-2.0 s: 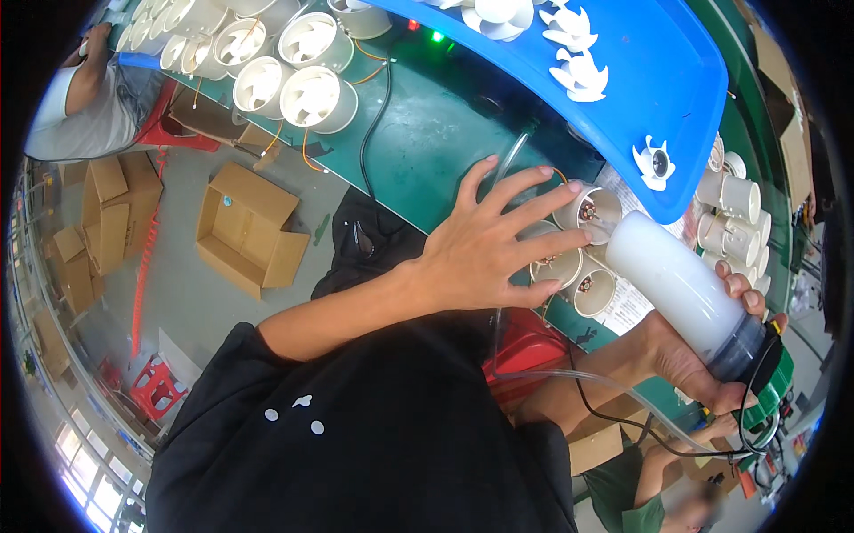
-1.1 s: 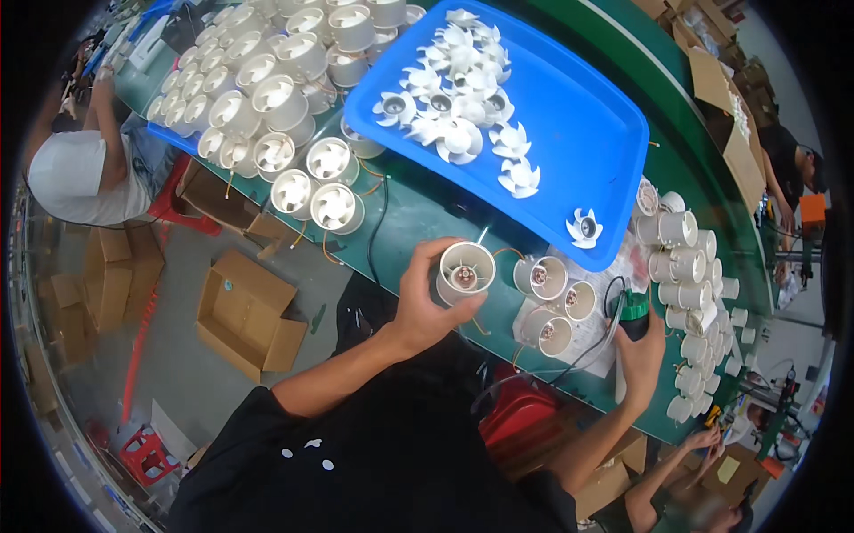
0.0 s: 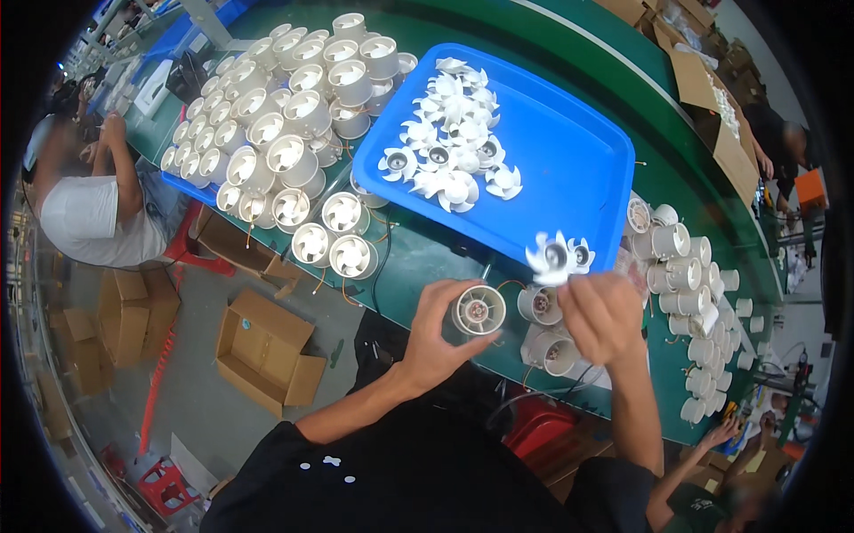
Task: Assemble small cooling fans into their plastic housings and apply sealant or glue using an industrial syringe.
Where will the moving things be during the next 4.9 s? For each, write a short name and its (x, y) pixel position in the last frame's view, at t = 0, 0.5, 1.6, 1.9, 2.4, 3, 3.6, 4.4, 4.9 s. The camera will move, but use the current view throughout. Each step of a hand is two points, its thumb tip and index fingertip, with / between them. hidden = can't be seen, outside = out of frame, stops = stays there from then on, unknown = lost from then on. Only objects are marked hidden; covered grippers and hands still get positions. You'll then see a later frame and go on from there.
white cylindrical fan housing: (478, 312) (502, 318) (361, 277) (181, 128) (229, 85) hidden hidden hidden hidden
white cylindrical fan housing: (539, 305) (539, 305) (539, 305) (539, 305) (539, 305) (539, 305) (512, 309) (493, 311) (499, 315)
white fan impeller: (551, 257) (508, 316) (354, 277) (177, 125) (225, 79) hidden hidden hidden hidden
white fan impeller: (578, 256) (578, 256) (578, 256) (578, 256) (578, 256) (578, 256) (574, 249) (567, 239) (515, 339)
left hand: (490, 335)/(476, 284) (508, 338)/(508, 283) (394, 299)/(350, 246) (200, 124)/(176, 119) (240, 80)/(215, 80) (427, 294)/(431, 272) (511, 326)/(509, 280) (497, 329)/(494, 284) (492, 339)/(502, 283)
right hand: (564, 290)/(567, 292) (535, 322)/(541, 309) (579, 333)/(581, 360) (594, 336)/(590, 366) (583, 338)/(580, 363) (612, 340)/(598, 360) (556, 234)/(563, 235) (565, 267)/(570, 252) (527, 365)/(519, 358)

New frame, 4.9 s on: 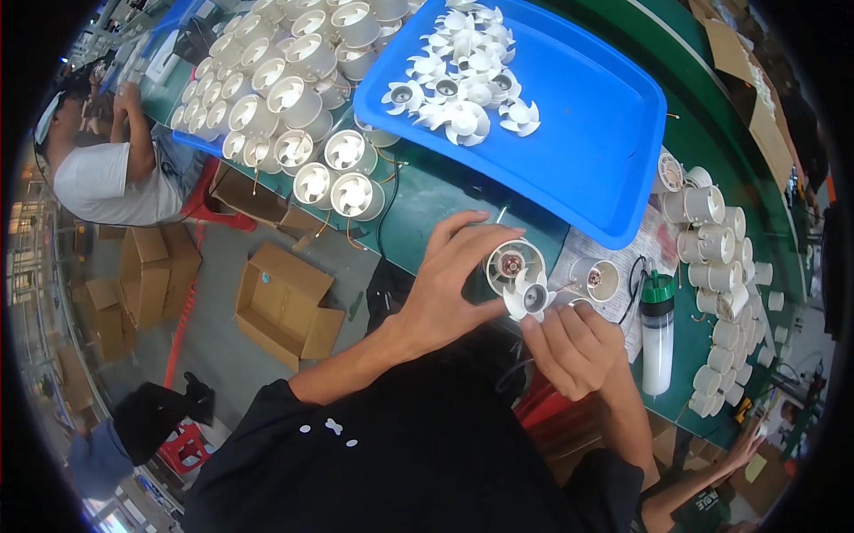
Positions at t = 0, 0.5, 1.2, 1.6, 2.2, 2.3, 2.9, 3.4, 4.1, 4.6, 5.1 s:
white cylindrical fan housing: (512, 268) (513, 277) (500, 271) (508, 283) (498, 270) (495, 263) (469, 274) (194, 162) hidden hidden hidden
white fan impeller: (528, 296) (517, 277) (504, 269) (511, 282) (499, 267) (496, 260) (471, 270) (196, 160) hidden hidden hidden
clear plastic air tube: (502, 215) (502, 215) (502, 215) (502, 215) (502, 215) (502, 215) (502, 215) (502, 215) (502, 215) (502, 215) (491, 239)
left hand: (505, 295)/(518, 232) (505, 297)/(521, 243) (497, 296)/(504, 239) (502, 307)/(517, 252) (504, 303)/(501, 272) (501, 297)/(496, 268) (474, 306)/(465, 283) (223, 172)/(199, 144) (265, 211)/(256, 187) (501, 298)/(487, 298) (492, 253)/(479, 273)
right hand: (540, 327)/(531, 317) (538, 279)/(544, 273) (537, 265)/(546, 262) (531, 278)/(543, 286) (548, 303)/(544, 334) (519, 303)/(515, 330) (516, 280)/(515, 288) (527, 275)/(516, 303) (503, 273)/(496, 294) (514, 266)/(509, 291) (510, 301)/(513, 303)

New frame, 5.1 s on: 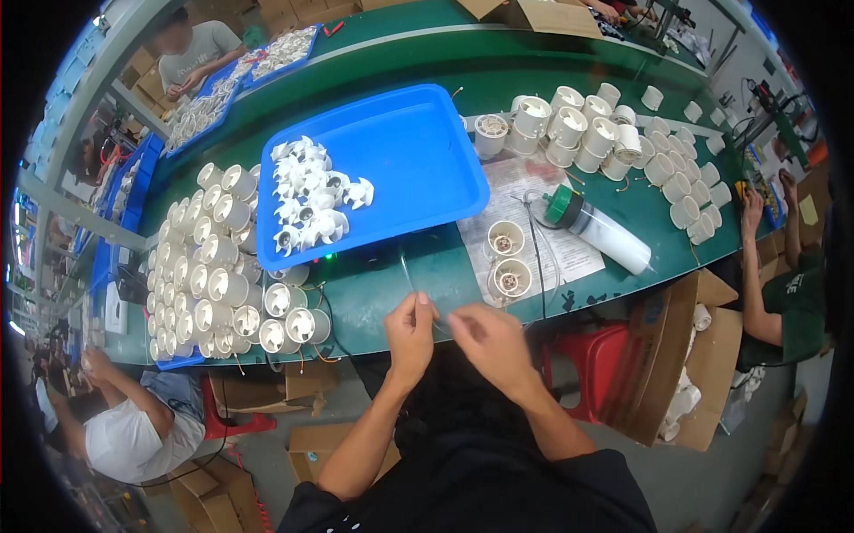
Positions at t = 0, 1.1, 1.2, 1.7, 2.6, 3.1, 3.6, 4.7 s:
white cylindrical fan housing: (511, 278) hidden hidden hidden hidden (435, 294) (441, 305) (412, 300)
white fan impeller: (358, 193) hidden hidden hidden (412, 189) (443, 305) (435, 304) (407, 298)
left hand: (425, 294)/(431, 315) (498, 299)/(472, 261) (502, 293)/(464, 251) (501, 291)/(467, 253) (497, 297)/(473, 267) (466, 316)/(435, 273) (463, 323)/(440, 279) (453, 319)/(415, 290)
right hand: (458, 312)/(465, 312) (424, 175)/(431, 154) (411, 165)/(418, 148) (413, 162)/(419, 161) (435, 195)/(442, 186) (492, 318)/(481, 320) (465, 297)/(472, 294) (501, 263)/(513, 307)

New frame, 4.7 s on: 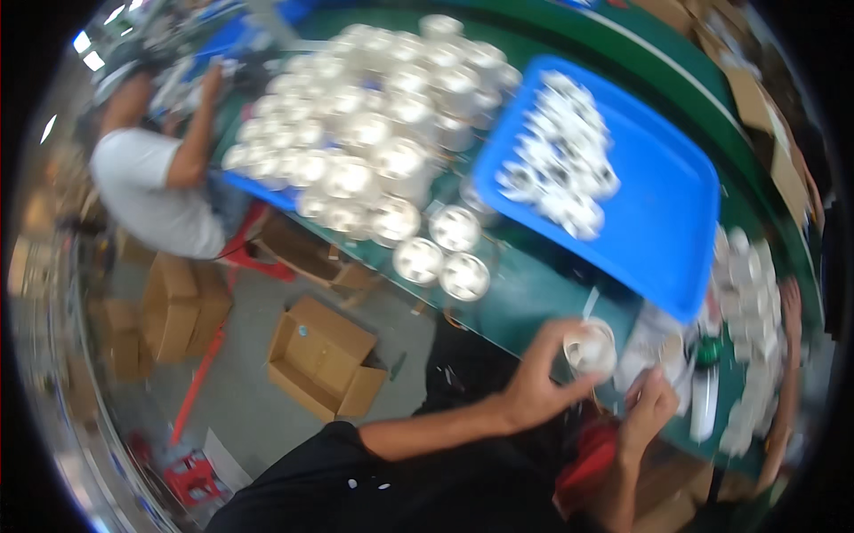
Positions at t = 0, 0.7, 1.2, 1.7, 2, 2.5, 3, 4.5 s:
white cylindrical fan housing: (588, 349) (275, 107) hidden hidden hidden hidden hidden hidden
white cylindrical fan housing: (663, 349) (663, 349) (663, 349) (650, 351) (580, 350) (578, 341) stops
white fan impeller: (590, 348) (273, 102) hidden hidden hidden hidden hidden hidden
white fan impeller: hidden hidden hidden (593, 177) (593, 177) (593, 177) (593, 177) (629, 199)
white fan impeller: hidden hidden hidden (560, 213) (560, 213) (573, 208) (621, 213) (621, 213)
left hand: (592, 381)/(588, 334) (288, 108)/(264, 94) (316, 137)/(316, 115) (583, 378)/(602, 330) (577, 363)/(589, 315) (581, 358)/(589, 316) stops
right hand: (651, 363)/(624, 397) (582, 335)/(580, 347) (576, 347)/(577, 347) (635, 361)/(669, 338) (585, 370)/(608, 334) (561, 214)/(552, 174) (644, 201)/(641, 180) (636, 241)/(638, 237)

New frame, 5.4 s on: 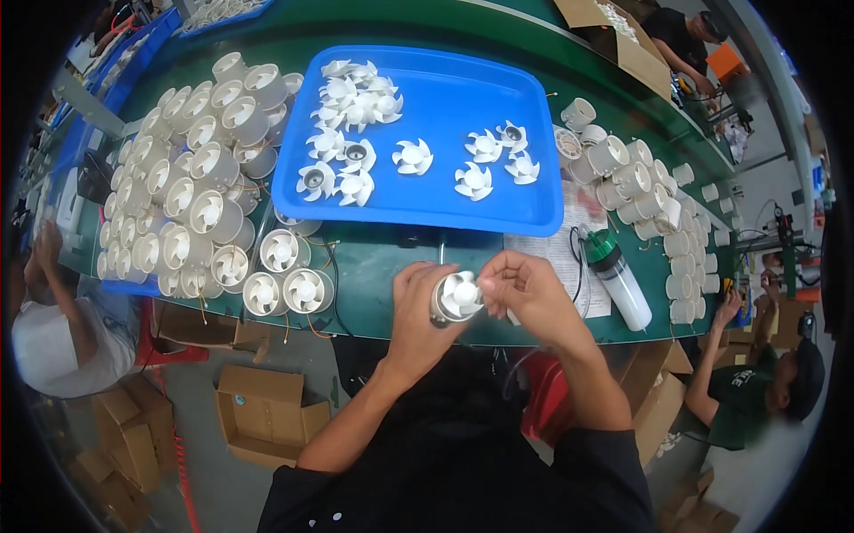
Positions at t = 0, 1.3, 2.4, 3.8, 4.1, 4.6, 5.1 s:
white cylindrical fan housing: (455, 298) (464, 298) hidden (135, 226) hidden hidden hidden
white cylindrical fan housing: hidden hidden hidden hidden hidden (560, 91) (516, 88)
white fan impeller: (462, 293) (466, 297) hidden (131, 223) hidden hidden hidden
clear plastic air tube: (442, 249) (442, 249) (442, 249) (442, 249) (442, 249) (429, 282) (426, 273)
right hand: (478, 281)/(479, 286) (476, 297)/(497, 306) (531, 287)/(517, 313) (505, 267)/(507, 287) (499, 275)/(501, 291) (520, 287)/(517, 293) (523, 78)/(525, 83)

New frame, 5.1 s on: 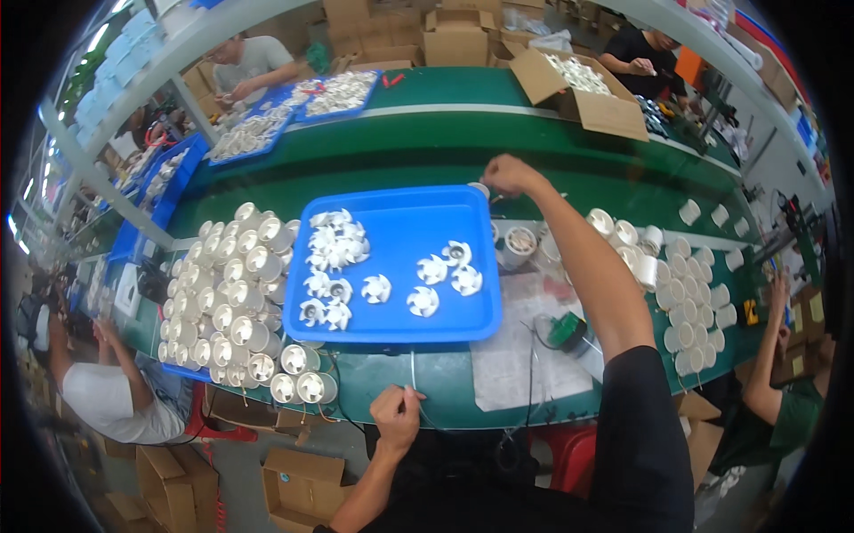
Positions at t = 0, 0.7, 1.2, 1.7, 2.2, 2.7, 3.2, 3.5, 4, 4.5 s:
white cylindrical fan housing: (479, 192) (566, 196) (669, 334) (740, 346) (733, 342) (727, 337) (743, 283) (731, 276) hidden hidden
clear plastic air tube: (412, 373) (406, 378) (395, 372) (390, 371) (394, 374) (390, 373) (389, 378) (385, 382) (393, 383) (404, 379)
left hand: (409, 387)/(416, 400) (404, 388)/(411, 402) (377, 378)/(387, 395) (371, 376)/(382, 395) (380, 379)/(389, 397) (377, 381)/(389, 397) (374, 381)/(386, 398) (368, 387)/(381, 405) (374, 387)/(387, 405) (387, 385)/(398, 403)
right hand: (484, 180)/(488, 183) (589, 196)/(586, 181) (689, 343)/(689, 326) (747, 351)/(743, 352) (738, 343)/(741, 343) (732, 348)/(739, 337) (745, 284)/(750, 286) (735, 282)/(737, 276) (731, 269)/(728, 266) (683, 346)/(683, 337)

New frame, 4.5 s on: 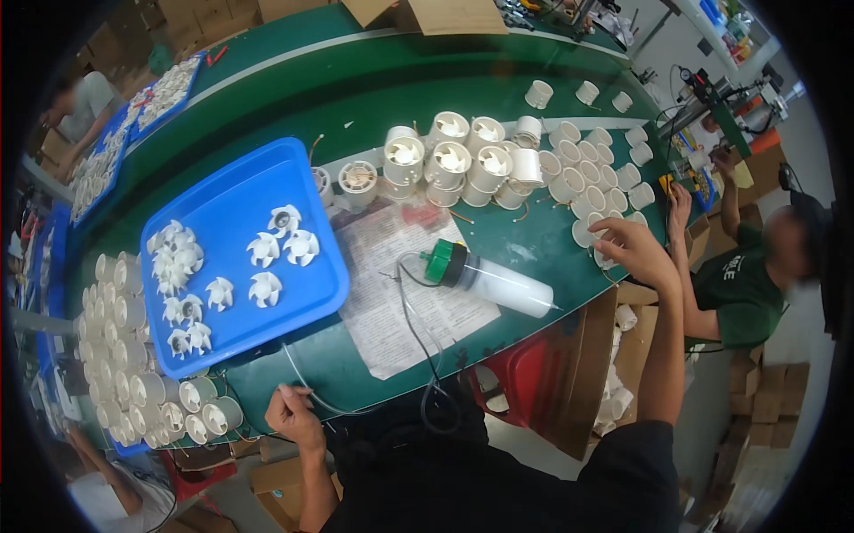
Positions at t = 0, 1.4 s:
left hand: (280, 386)/(303, 397) (307, 369)/(321, 376)

